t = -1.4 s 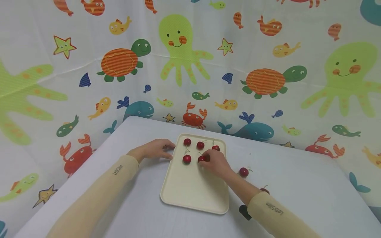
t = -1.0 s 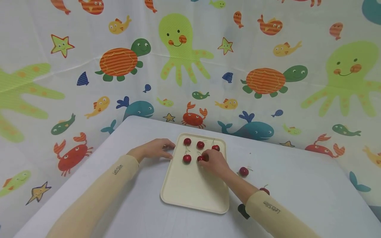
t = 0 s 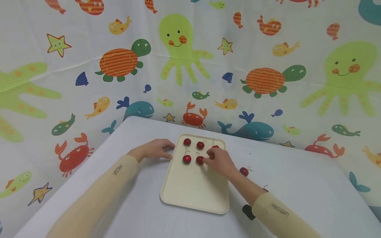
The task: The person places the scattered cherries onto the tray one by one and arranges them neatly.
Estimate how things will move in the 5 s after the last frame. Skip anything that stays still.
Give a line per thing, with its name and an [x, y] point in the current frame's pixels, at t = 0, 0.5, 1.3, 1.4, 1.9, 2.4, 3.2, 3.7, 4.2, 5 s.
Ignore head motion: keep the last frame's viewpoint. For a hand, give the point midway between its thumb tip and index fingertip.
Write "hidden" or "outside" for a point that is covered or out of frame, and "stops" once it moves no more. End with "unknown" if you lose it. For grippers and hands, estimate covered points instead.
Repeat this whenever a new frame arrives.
red cherry: [243, 172] [243, 172] [243, 172] [243, 172] [243, 172] [246, 167] [242, 165] [237, 159] [227, 156] [218, 159]
right hand: [201, 157] [218, 150] [240, 157] [241, 158] [244, 166] [243, 168] [240, 165] [233, 160] [223, 157] [214, 160]

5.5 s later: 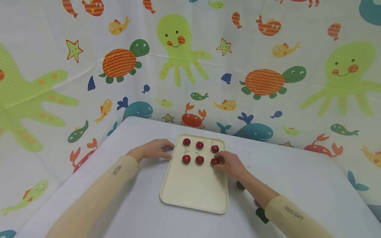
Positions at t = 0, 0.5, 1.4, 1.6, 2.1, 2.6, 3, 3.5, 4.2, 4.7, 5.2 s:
dark red cherry: [240, 186] [240, 186] [240, 186] [240, 186] [240, 186] [240, 186] [241, 184] [239, 183] [237, 182] [228, 176] [214, 175]
right hand: [211, 162] [212, 161] [237, 160] [242, 163] [242, 172] [239, 181] [238, 184] [235, 184] [234, 183] [225, 178] [211, 177]

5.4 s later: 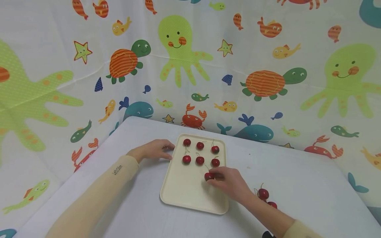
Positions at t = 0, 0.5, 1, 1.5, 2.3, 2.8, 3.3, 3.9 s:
dark red cherry: [209, 177] [198, 179] [185, 182] [182, 180] stops
right hand: [205, 178] [193, 181] [179, 184] [176, 183] [176, 181] [184, 178] [203, 179] [221, 185]

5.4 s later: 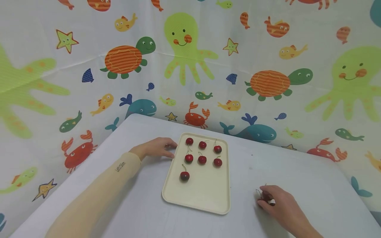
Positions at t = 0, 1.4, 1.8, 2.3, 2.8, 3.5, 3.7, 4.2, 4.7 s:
red cherry: [262, 200] [242, 185] [229, 180] [214, 178] [205, 179] stops
right hand: [256, 199] [236, 186] [224, 181] [208, 178] [199, 180] [196, 178] [199, 176] [212, 181] [227, 183]

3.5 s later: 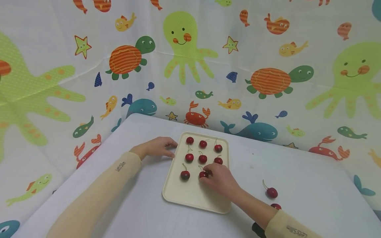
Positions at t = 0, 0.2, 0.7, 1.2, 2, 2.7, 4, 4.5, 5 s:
red cherry: [271, 192] [271, 192] [271, 192] [271, 192] [272, 192] [272, 192] [263, 184] [250, 178] [235, 174]
right hand: [197, 177] [200, 175] [213, 180] [228, 182] [258, 181] [265, 191] [259, 186] [245, 180] [231, 176]

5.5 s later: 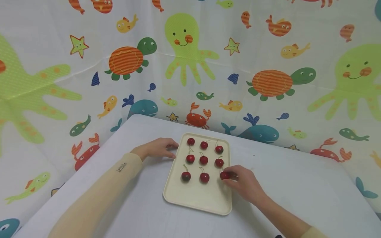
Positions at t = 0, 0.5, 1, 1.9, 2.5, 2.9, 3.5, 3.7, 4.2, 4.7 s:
right hand: [220, 177] [214, 183] [215, 182] [231, 183] [245, 187] [256, 189] [268, 197] [271, 201] [270, 208] [265, 208]

